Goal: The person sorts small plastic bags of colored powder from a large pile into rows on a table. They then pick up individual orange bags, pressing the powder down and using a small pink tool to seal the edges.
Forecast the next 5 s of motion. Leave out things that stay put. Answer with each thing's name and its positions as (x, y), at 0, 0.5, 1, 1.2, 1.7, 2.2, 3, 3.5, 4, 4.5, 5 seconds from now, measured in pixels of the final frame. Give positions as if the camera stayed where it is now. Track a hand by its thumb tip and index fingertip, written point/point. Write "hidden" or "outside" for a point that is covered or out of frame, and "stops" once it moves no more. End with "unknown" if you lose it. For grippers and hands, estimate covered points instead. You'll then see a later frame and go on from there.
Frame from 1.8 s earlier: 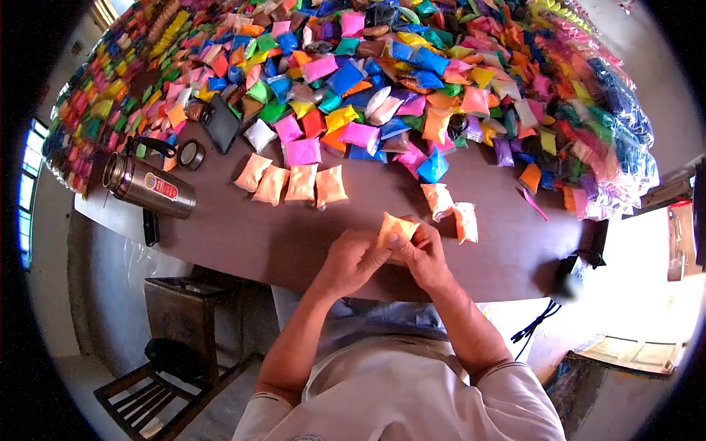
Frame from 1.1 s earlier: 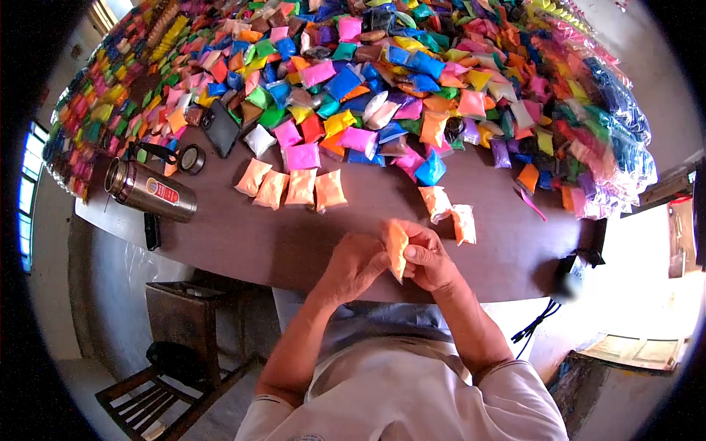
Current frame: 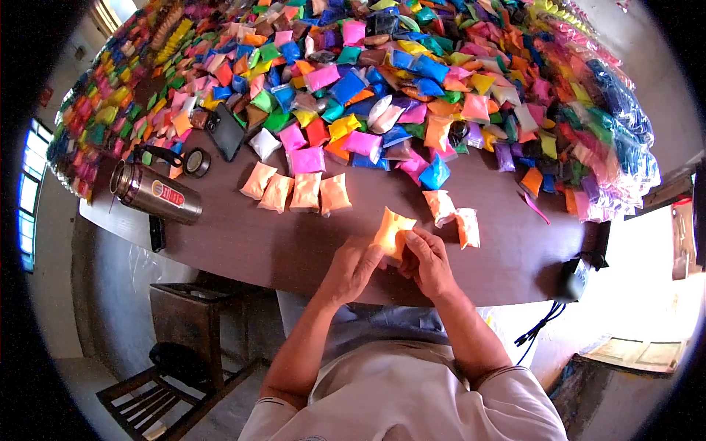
bright orange powder bag: (393, 233) (393, 238) (393, 235) (425, 227) hidden hidden hidden hidden hidden hidden hidden
pale orange powder bag: (439, 206) (439, 206) (439, 206) (439, 206) (441, 206) (401, 243) (398, 242) (396, 241) (400, 253) (401, 244) (393, 240)
left hand: (382, 248)/(385, 251) (386, 255)/(383, 267) (384, 250)/(383, 262) (390, 253)/(385, 267) (394, 258)/(386, 264) (395, 261)/(392, 254) (390, 258)/(391, 248) (391, 256)/(390, 247) (393, 255)/(390, 252) (395, 261)/(394, 252) (388, 255)/(385, 259)
right hand: (410, 233)/(397, 240) (397, 245)/(386, 238) (415, 237)/(412, 244) (442, 225)/(437, 224) (448, 212)/(459, 197) (394, 254)/(400, 245) (398, 246)/(390, 245) (399, 247)/(388, 244) (415, 258)/(398, 242) (396, 250)/(399, 239) (455, 291)/(450, 291)

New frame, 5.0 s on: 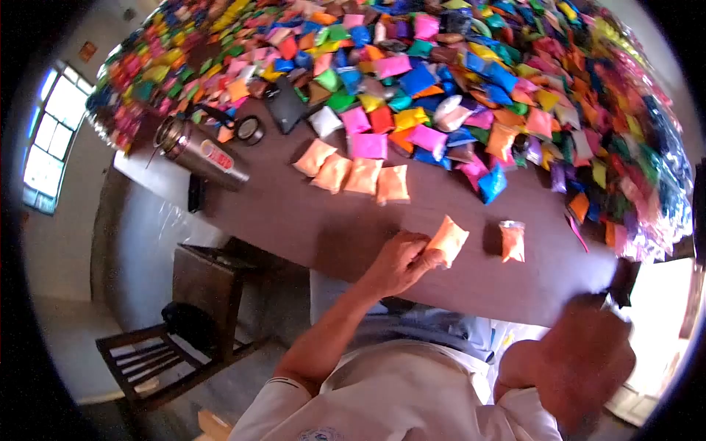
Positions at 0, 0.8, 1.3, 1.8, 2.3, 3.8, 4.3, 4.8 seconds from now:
pale orange powder bag: (447, 240) (439, 236) (440, 236) (437, 235) (448, 238) (451, 238) (432, 191) (424, 189)

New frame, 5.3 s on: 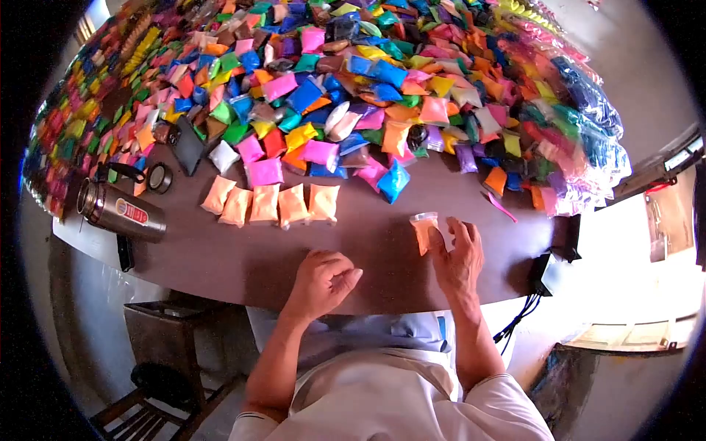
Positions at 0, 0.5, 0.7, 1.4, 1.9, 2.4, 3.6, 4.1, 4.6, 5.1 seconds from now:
pale orange powder bag: (425, 233) (379, 259) (362, 263) (356, 280) (352, 273) (352, 276) (364, 276) (365, 262) (369, 255) (364, 252)
left hand: (359, 272)/(349, 274) (361, 276)/(346, 275) (361, 276)/(350, 269) (355, 272)/(350, 261) (358, 274)/(351, 263) (355, 274)/(353, 269) (347, 265)/(354, 260) (347, 263)/(352, 256) (353, 264)/(352, 264) (347, 266)/(347, 264)
right hand: (434, 232)/(445, 223) (384, 266)/(382, 255) (369, 275)/(365, 265) (361, 263)/(359, 262) (375, 257)/(370, 257) (372, 265)/(369, 268) (359, 269)/(354, 264) (360, 269)/(358, 265) (363, 259)/(359, 257) (364, 259)/(357, 254)

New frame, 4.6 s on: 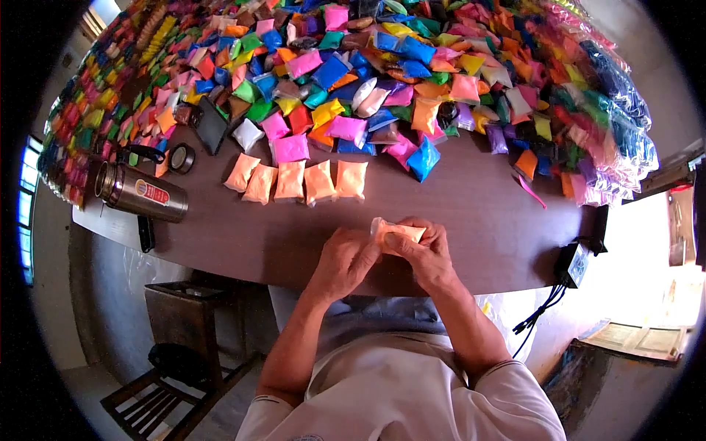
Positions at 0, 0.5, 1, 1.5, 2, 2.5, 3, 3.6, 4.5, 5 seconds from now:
pale orange powder bag: (397, 235) (390, 231) (390, 233) (391, 227) (385, 242) (386, 237) (390, 239) (382, 218) (363, 182) (321, 185)
left hand: (380, 243)/(379, 244) (374, 245)/(374, 243) (386, 257)/(382, 247) (384, 252)/(382, 243) (379, 246)/(381, 244) (380, 248)/(379, 241) (385, 251)/(378, 244) (382, 244)/(371, 243) (383, 251)/(374, 252) (381, 260)/(377, 233)
right hand: (391, 238)/(387, 235) (392, 238)/(385, 233) (385, 234)/(379, 234) (390, 235)/(381, 233) (400, 242)/(384, 226) (386, 239)/(387, 234) (390, 232)/(384, 230) (390, 212)/(389, 213) (382, 188)/(389, 166) (310, 226)/(300, 204)

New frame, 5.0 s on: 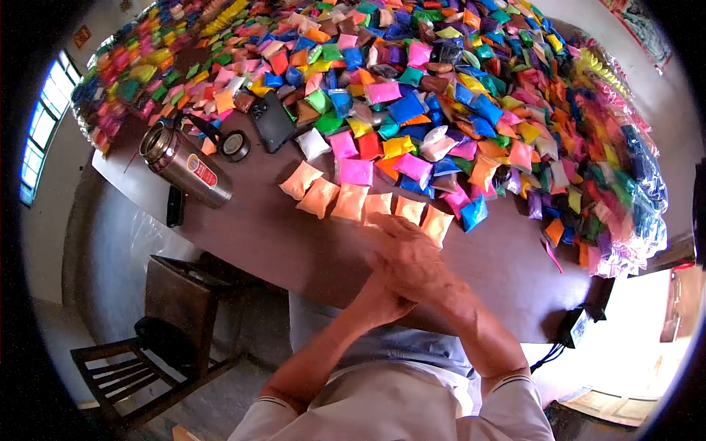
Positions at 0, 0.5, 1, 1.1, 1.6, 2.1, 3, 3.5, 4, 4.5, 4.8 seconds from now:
pale orange powder bag: (409, 211) (409, 211) (409, 211) (409, 211) (409, 211) (409, 211) (390, 215) (384, 211) stops
pale orange powder bag: (436, 225) (436, 225) (436, 225) (436, 225) (436, 225) (436, 225) (429, 221) (421, 223) (415, 224) stops
pale orange powder bag: (377, 207) (377, 207) (377, 207) (377, 207) (367, 216) (355, 207) stops
pale orange powder bag: (350, 202) hidden hidden hidden (344, 201) (329, 197) stops
pale orange powder bag: (319, 197) (319, 197) (303, 190) stops
pale orange powder bag: (300, 180) (300, 180) (281, 183) stops
left hand: (419, 295)/(420, 270) (422, 291)/(429, 265) (422, 290)/(428, 275) (420, 290)/(422, 282) (423, 290)/(420, 284) (425, 289)/(421, 286) (433, 290)/(424, 288) (437, 294)/(429, 294) (437, 274)/(429, 286) (446, 272)/(438, 284) (514, 271)/(510, 274)
right hand: (374, 252)/(369, 230) (308, 209)/(316, 174) (303, 194)/(298, 172) (322, 187)/(316, 166) (363, 229)/(358, 197) (397, 210)/(395, 186) (411, 233)/(415, 214) (422, 225)/(426, 215) (549, 147)/(556, 134) (586, 113)/(582, 114) (583, 102)/(579, 100)

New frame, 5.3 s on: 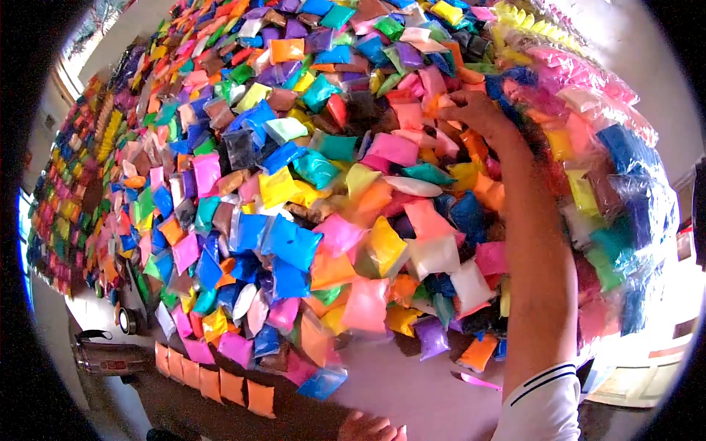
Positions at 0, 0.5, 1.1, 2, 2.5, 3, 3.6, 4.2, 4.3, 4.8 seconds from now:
pale orange powder bag: hidden hidden hidden (581, 261) (456, 400) outside outside outside outside outside
pale orange powder bag: hidden (462, 85) (481, 91) (509, 289) (400, 404) stops
pale orange powder bag: hidden hidden hidden (556, 255) (425, 399) (430, 405) stops
left hand: (402, 426)/(387, 439) (400, 428)/(383, 439) (395, 432)/(381, 440) outside outside outside outside outside outside outside/(386, 437)
right hand: (446, 106)/(451, 98) (460, 96)/(465, 77) (469, 92)/(479, 93) (526, 286)/(541, 235) (431, 405)/(457, 387) outside/(397, 437) outside/(380, 439) outside outside/(382, 440) outside/(391, 436)

